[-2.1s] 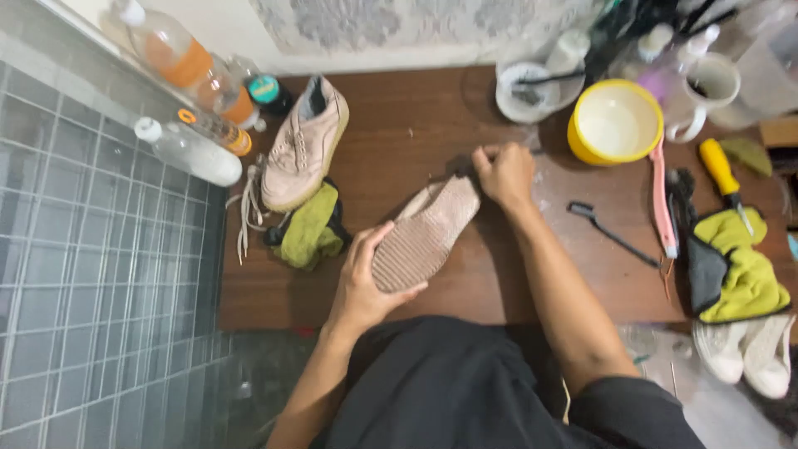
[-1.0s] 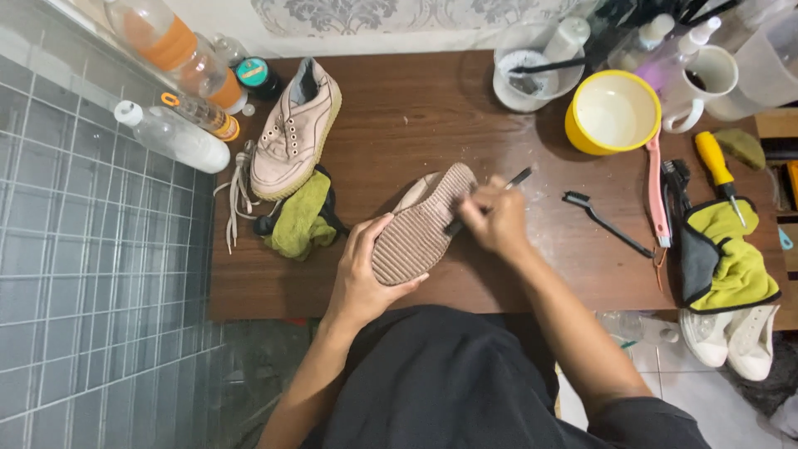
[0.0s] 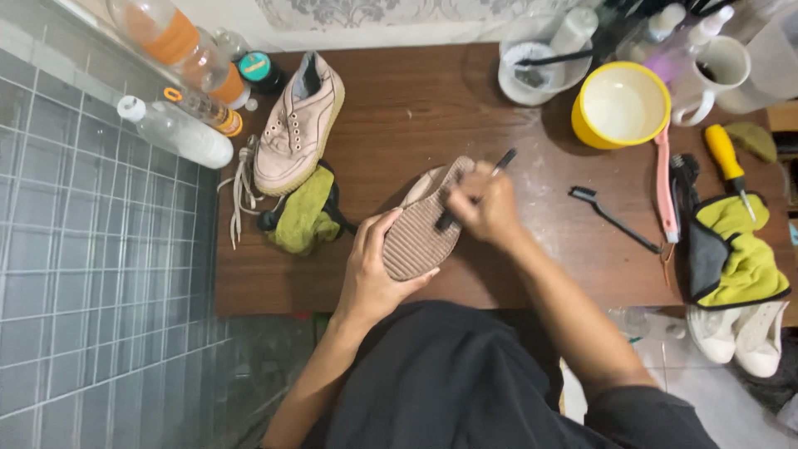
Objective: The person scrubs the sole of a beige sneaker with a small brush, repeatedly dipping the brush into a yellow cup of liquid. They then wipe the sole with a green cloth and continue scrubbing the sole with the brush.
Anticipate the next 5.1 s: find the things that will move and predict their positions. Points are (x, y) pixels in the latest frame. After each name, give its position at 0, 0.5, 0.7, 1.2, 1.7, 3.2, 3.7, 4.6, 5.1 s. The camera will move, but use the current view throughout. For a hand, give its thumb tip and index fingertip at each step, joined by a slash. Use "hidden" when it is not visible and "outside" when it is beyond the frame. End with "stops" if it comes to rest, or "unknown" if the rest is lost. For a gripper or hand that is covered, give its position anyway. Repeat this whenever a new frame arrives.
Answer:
beige sneaker: (425, 221) (430, 219) (430, 218) (431, 219) (424, 218) (422, 212) (421, 216) (405, 221) (407, 224)
small black brush: (476, 190) (512, 176) (497, 191) (510, 180) (554, 177) (608, 112) (569, 52) (477, 183) (505, 179)
left hand: (430, 277)/(398, 210) (431, 276)/(399, 208) (431, 273)/(398, 207) (434, 275)/(400, 208) (422, 273)/(385, 207) (408, 250)/(379, 205) (408, 262)/(383, 206) (403, 270)/(372, 220) (399, 271)/(369, 222)
right hand: (446, 189)/(461, 210) (487, 168)/(494, 191) (470, 187)/(481, 206) (483, 173)/(490, 198) (543, 152)/(538, 182) (552, 113)/(553, 85) (572, 69)/(579, 57) (448, 178)/(459, 191) (478, 171)/(492, 188)

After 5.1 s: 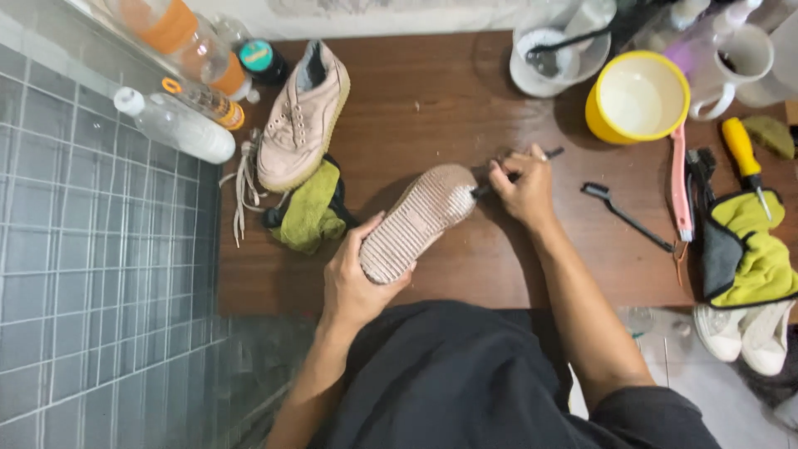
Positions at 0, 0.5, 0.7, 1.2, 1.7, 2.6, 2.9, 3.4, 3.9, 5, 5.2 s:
beige sneaker: (418, 222) (438, 224) (443, 225) (449, 209) (447, 210) (440, 215) (430, 215) (417, 215) (421, 213) (433, 215) (439, 218)
small black brush: (516, 173) (496, 204) (509, 198) (518, 188) (512, 188) (521, 166) (515, 167) (492, 175) (517, 150) (523, 186) (487, 210)
left hand: (409, 270)/(378, 219) (437, 276)/(409, 227) (441, 274)/(413, 226) (443, 260)/(418, 217) (444, 261)/(417, 216) (433, 266)/(405, 220) (424, 264)/(392, 217) (413, 258)/(380, 218) (415, 260)/(381, 216) (429, 264)/(394, 221) (435, 267)/(405, 222)
right hand: (489, 165)/(503, 183) (468, 196)/(482, 221) (482, 188)/(492, 210) (489, 178)/(496, 200) (491, 179)/(496, 200) (496, 155)/(505, 177) (487, 157)/(497, 180) (462, 174)/(476, 193) (499, 140)/(504, 158) (502, 177)/(506, 200) (455, 203)/(469, 230)

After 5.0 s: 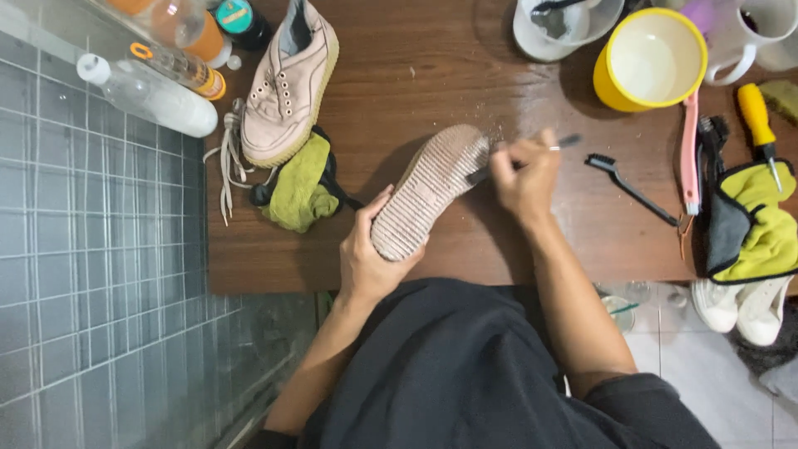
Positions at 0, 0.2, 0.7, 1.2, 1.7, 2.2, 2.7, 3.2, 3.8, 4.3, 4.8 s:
beige sneaker: (428, 191) (434, 194) (430, 192) (428, 193) (421, 195) (434, 205) stops
small black brush: (524, 158) (485, 185) (502, 159) (637, 25) (603, 0) (496, 137) (492, 135) (508, 120) (495, 122) (499, 118) (464, 143)
left hand: (424, 242)/(387, 198) (430, 245)/(399, 199) (426, 245)/(393, 200) (424, 255)/(387, 193) (414, 255)/(382, 190) (425, 271)/(402, 200) (433, 278)/(413, 204) (431, 276)/(411, 202) stops
right hand: (501, 149)/(505, 174) (452, 178)/(467, 206) (477, 149)/(482, 172) (624, 18)/(614, 12) outside/(598, 19) (469, 131)/(474, 147) (466, 131)/(470, 145) (484, 115)/(486, 128) (468, 120)/(468, 131) (474, 114)/(483, 129) (436, 144)/(449, 159)

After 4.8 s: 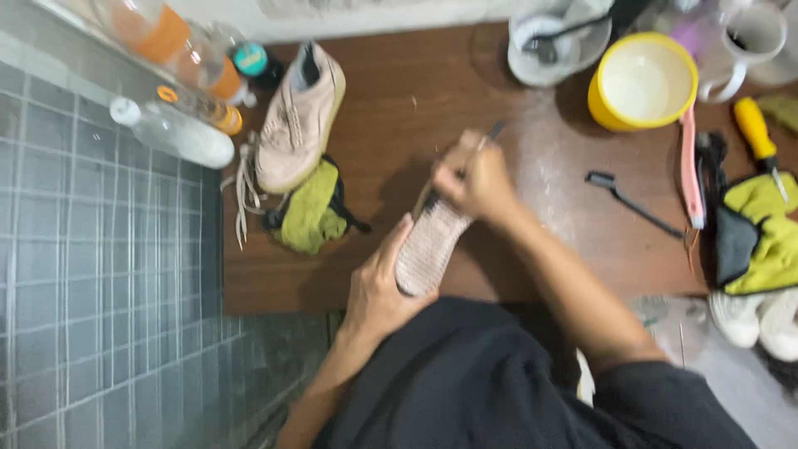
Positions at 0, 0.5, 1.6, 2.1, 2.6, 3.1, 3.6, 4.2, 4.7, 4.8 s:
beige sneaker: (436, 229) (440, 225) (429, 221) (432, 225) (426, 190) (432, 177) (432, 193) (429, 217) stops
small black brush: (464, 166) (501, 147) (585, 38) (606, 42) (489, 135) (506, 116) (494, 133) (484, 153) (491, 151) (509, 139)
left hand: (433, 291)/(409, 221) (435, 288)/(412, 221) (422, 280)/(394, 214) (427, 285)/(398, 219) (421, 247)/(397, 186) (424, 241)/(404, 173) (423, 255)/(405, 189) (424, 281)/(402, 215) (415, 276)/(390, 216) (414, 277)/(389, 214)
right hand: (437, 167)/(451, 182) (473, 144)/(475, 153) (583, 36)/(584, 36) (582, 30)/(579, 34) (459, 126)/(469, 143) (481, 105)/(485, 118) (464, 121)/(471, 143) (455, 145)/(461, 161) (463, 146)/(475, 167) (482, 134)/(489, 147)

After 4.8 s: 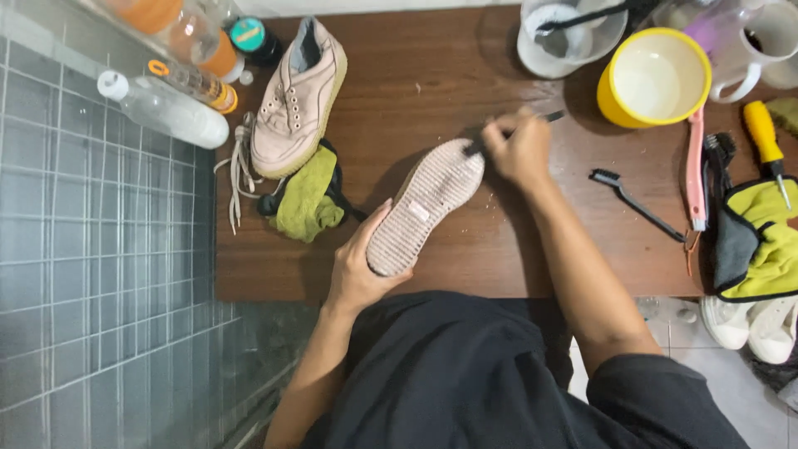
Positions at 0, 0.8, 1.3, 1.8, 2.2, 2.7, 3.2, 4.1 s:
beige sneaker: (424, 206) (434, 206) (439, 206) (441, 208) (442, 208) (426, 201) (424, 203) (435, 210)
small black brush: (514, 132) (500, 147) (484, 169) (524, 149) (512, 174) (639, 79) (585, 26) (495, 130)
left hand: (411, 270)/(388, 205) (424, 268)/(403, 207) (434, 265)/(415, 205) (433, 270)/(413, 209) (437, 268)/(416, 209) (421, 258)/(385, 204) (419, 260)/(386, 205) (427, 273)/(404, 207)
right hand: (487, 125)/(492, 139) (477, 146)/(489, 164) (453, 168)/(467, 190) (500, 139)/(509, 162) (489, 168)/(495, 189) (595, 48)/(591, 78) (589, 36)/(590, 19) (467, 123)/(479, 147)

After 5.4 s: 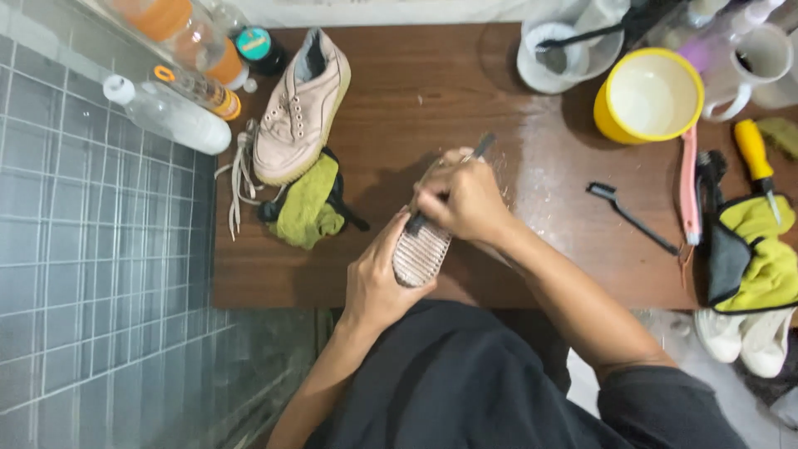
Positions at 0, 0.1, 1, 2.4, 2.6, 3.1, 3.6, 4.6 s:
beige sneaker: (431, 224) (432, 218) (432, 214) (442, 214) (443, 214) (443, 217) (442, 212) (433, 220)
small black brush: (451, 182) (473, 162) (487, 179) (525, 181) (475, 230) (507, 172) (457, 210) (490, 160)
right hand: (409, 195)/(431, 207) (444, 166)/(465, 177) (460, 180)/(474, 197) (500, 170)/(511, 195) (439, 232)/(459, 257) (478, 163)/(491, 186) (415, 217)/(430, 235) (452, 159)/(461, 176)

